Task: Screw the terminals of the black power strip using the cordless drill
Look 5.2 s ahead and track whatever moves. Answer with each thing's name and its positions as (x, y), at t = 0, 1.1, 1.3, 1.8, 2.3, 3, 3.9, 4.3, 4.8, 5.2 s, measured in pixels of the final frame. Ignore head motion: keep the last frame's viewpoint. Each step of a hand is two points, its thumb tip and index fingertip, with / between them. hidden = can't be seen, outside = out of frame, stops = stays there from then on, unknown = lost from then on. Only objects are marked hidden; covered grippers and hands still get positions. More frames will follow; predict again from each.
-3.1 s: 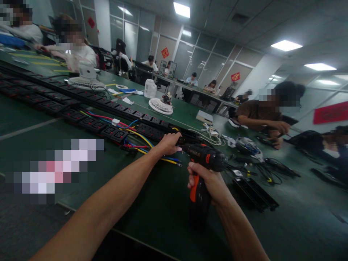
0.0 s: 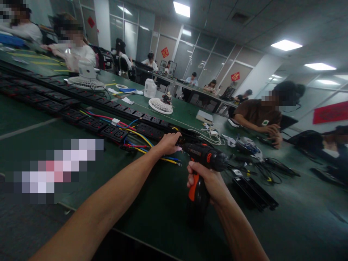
black and orange cordless drill: (204, 162) (204, 162) (203, 162) (203, 162) (204, 163) (204, 162) (205, 162) (207, 164) (205, 173) (213, 165)
right hand: (188, 161)/(190, 171) (187, 161)/(189, 170) (187, 161)/(189, 171) (187, 161)/(190, 171) (188, 161)/(190, 171) (188, 161)/(189, 170) (189, 161)/(190, 171) (189, 163)/(190, 168) (186, 172)/(191, 152) (196, 160)/(192, 165)

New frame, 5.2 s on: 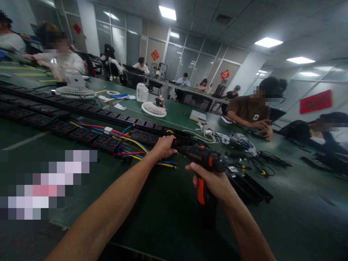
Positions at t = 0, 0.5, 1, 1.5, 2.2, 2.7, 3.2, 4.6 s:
right hand: (191, 163)/(188, 167) (189, 167)/(187, 170) (189, 168)/(191, 173) (188, 168)/(190, 174) (187, 169)/(189, 174) (188, 169)/(189, 173) (187, 169)/(192, 180) (189, 167)/(191, 173)

